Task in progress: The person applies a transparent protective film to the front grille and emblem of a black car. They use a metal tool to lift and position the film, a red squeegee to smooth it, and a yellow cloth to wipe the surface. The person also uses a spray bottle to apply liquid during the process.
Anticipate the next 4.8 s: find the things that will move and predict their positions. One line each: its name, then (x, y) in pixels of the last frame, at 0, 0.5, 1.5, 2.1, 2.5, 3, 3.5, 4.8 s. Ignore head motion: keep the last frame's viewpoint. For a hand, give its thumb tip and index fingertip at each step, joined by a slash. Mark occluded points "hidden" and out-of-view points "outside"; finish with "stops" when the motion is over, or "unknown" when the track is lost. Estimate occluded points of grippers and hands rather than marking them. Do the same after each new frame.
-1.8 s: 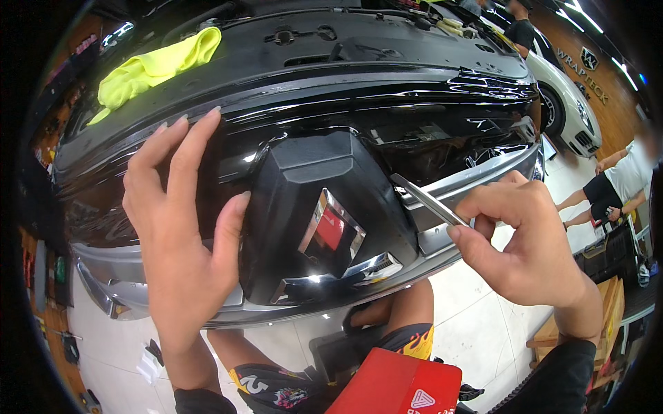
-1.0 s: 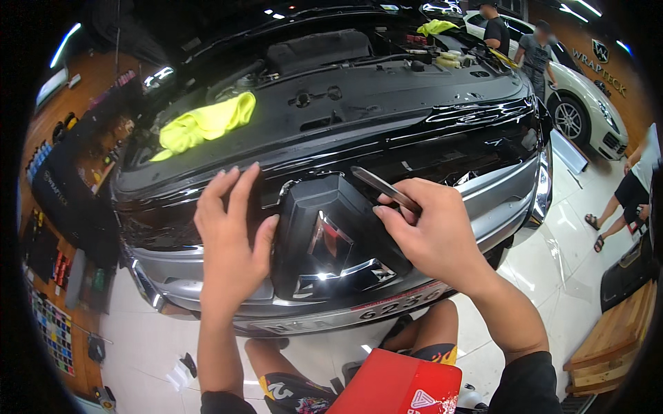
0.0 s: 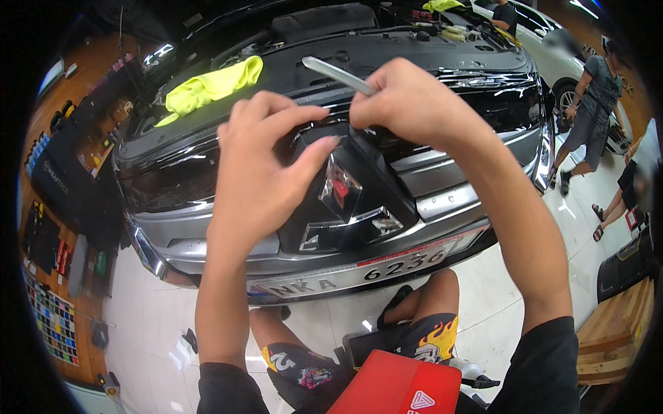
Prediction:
slim metal utility knife: (347, 79) (379, 80) (376, 88) (371, 84) (347, 72) (345, 78) stops
thin strip of trimmed dark film: (334, 118) (358, 124) (341, 126) (321, 120) (314, 125) (302, 135) (289, 140) (335, 123)
left hand: (323, 149)/(316, 117) (345, 128)/(340, 115) (324, 126)/(313, 125) (303, 118)/(296, 118) (297, 130)/(292, 128) (290, 141)/(284, 140) (277, 143)/(276, 142) (335, 140)/(324, 117)
right hand: (358, 120)/(368, 123) (377, 108)/(384, 105) (368, 123)/(387, 115) (362, 123)/(388, 111) (335, 106)/(381, 97) (338, 116)/(385, 102) (335, 114)/(381, 99) (348, 99)/(371, 98)

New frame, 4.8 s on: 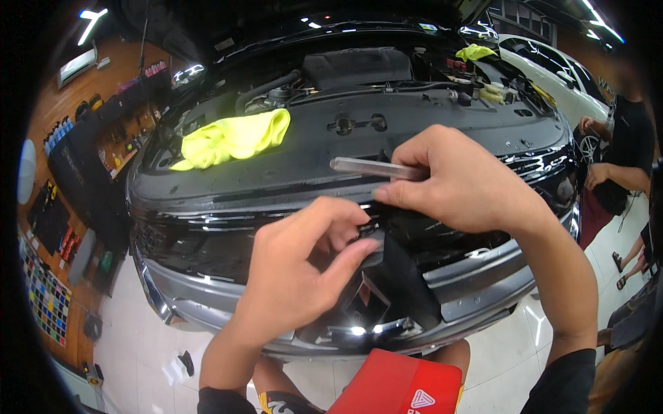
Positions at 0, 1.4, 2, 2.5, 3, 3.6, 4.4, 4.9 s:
slim metal utility knife: (388, 170) (370, 192) (373, 198) (373, 196) (378, 187) (331, 186) (336, 179) (336, 170)
thin strip of trimmed dark film: (371, 228) (358, 238) (354, 244) (334, 248) (304, 286) (321, 275) (319, 274) (342, 240)
left hand: (369, 247)/(360, 221) (335, 260)/(346, 244) (326, 263)/(335, 247) (297, 268)/(306, 255) (281, 293)/(285, 285) (303, 309)/(304, 303) (296, 316)/(294, 312) (333, 256)/(327, 227)
right hand: (389, 197)/(413, 192) (379, 228)/(412, 203) (380, 227)/(414, 206) (378, 228)/(414, 206) (381, 225)/(419, 203) (336, 233)/(371, 199) (339, 231)/(381, 197) (337, 205)/(363, 193)

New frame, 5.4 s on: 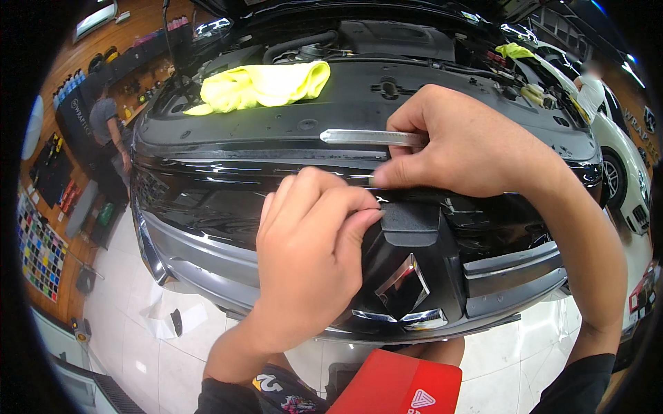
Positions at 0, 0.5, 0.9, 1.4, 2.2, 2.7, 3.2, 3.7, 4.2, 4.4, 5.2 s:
slim metal utility knife: (381, 138) (373, 152) (377, 154) (377, 150) (338, 139) (354, 166) (338, 161) (347, 156) (335, 165) stops
thin strip of trimmed dark film: (381, 209) (370, 217) (362, 226) (349, 243) (321, 250) (341, 243) (358, 239) (349, 237) (357, 235) (352, 242) (347, 239)
left hand: (361, 213)/(362, 208) (352, 234)/(355, 220) (342, 248)/(349, 237) (326, 272)/(334, 258) (298, 247)/(298, 241) (325, 262)/(333, 254) (339, 262)/(344, 252) (364, 247)/(338, 236) (340, 246)/(342, 238) (336, 255)/(340, 247) (330, 273)/(347, 247)
right hand: (387, 182)/(413, 164) (378, 199)/(412, 170) (381, 199)/(411, 170) (382, 199)/(416, 167) (343, 180)/(385, 165) (381, 210)/(390, 168) (366, 187)/(387, 154) (354, 192)/(386, 162) (357, 217)/(382, 174) (355, 220)/(383, 172) (355, 216)/(373, 171)

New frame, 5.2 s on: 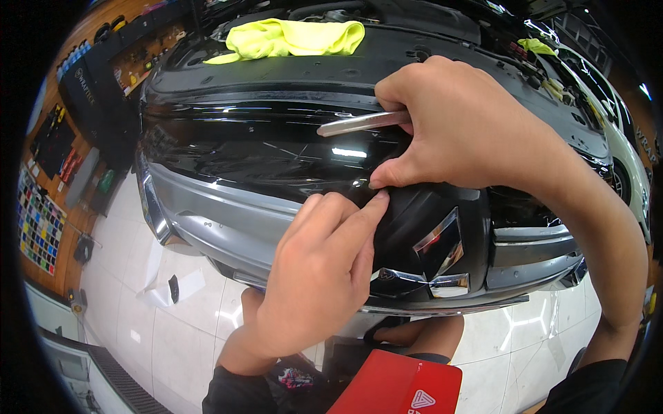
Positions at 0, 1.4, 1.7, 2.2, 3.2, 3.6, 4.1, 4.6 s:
slim metal utility knife: (375, 120) (374, 121) (375, 121) (377, 117) (341, 105) (386, 67) (419, 368) (436, 344)
thin strip of trimmed dark film: (383, 193) (371, 200) (372, 212) (348, 223) (287, 263) (213, 333) hidden hidden
left hand: (361, 227)/(384, 200) (337, 247)/(367, 216) (337, 264)/(366, 233) (312, 283)/(323, 256) (266, 299)/(272, 285) (210, 328)/(205, 329) (321, 304)/(334, 293) (333, 274)/(347, 253)
right hand: (393, 170)/(413, 127) (386, 178)/(426, 136) (387, 177)/(427, 136) (384, 171)/(439, 127) (353, 158)/(384, 119) (393, 115)/(434, 105) (431, 371)/(422, 356) (440, 350)/(443, 343)

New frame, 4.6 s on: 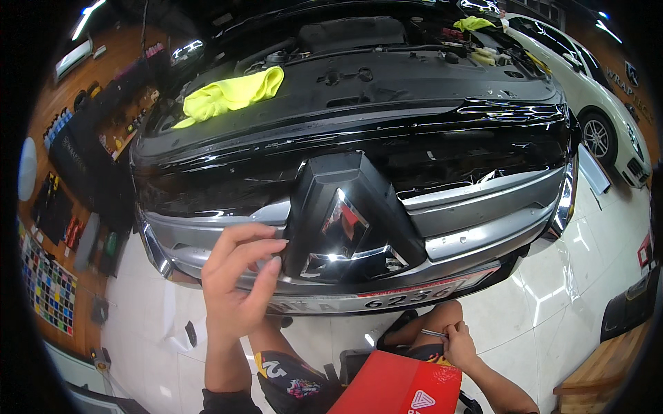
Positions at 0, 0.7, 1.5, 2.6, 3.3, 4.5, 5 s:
red squeegee: (402, 385) (358, 372) (421, 143) outside stops
white spray bottle with black trigger: hidden hidden (455, 405) (455, 405) (507, 375) (369, 388) (365, 356)
left hand: (272, 263)/(278, 246) (223, 153)/(223, 120) (227, 169)/(230, 132) unknown
right hand: (445, 340)/(446, 332) (410, 344)/(399, 322) (394, 160)/(409, 134) outside/(496, 412) (565, 310)/(604, 235) (392, 356)/(384, 306) (364, 353)/(375, 331)

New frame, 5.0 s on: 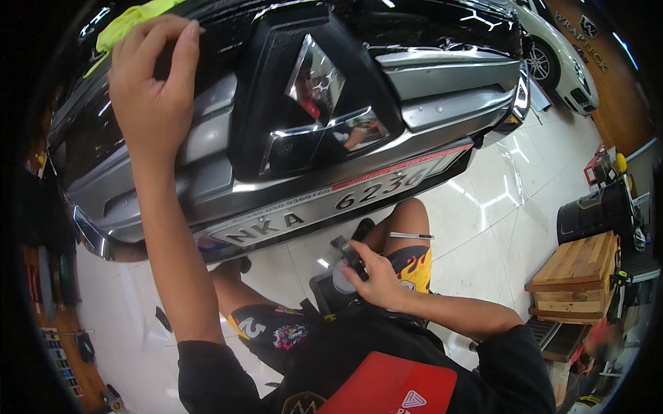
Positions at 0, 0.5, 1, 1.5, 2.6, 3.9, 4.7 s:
red squeegee: (394, 386) (394, 386) (394, 386) (394, 386) (382, 19) outside outside
white spray bottle with black trigger: (347, 271) (319, 266) (331, 289) (322, 287) stops
left hand: (194, 33)/(189, 33) (190, 23)/(185, 32) (193, 27)/(187, 27) (181, 50)/(179, 30) (184, 48)/(182, 19) (188, 51)/(182, 18) (179, 48)/(175, 19)
right hand: (343, 270)/(348, 241) (317, 264)/(318, 243) (338, 304)/(324, 294) (387, 329)/(359, 291) outside outside outside

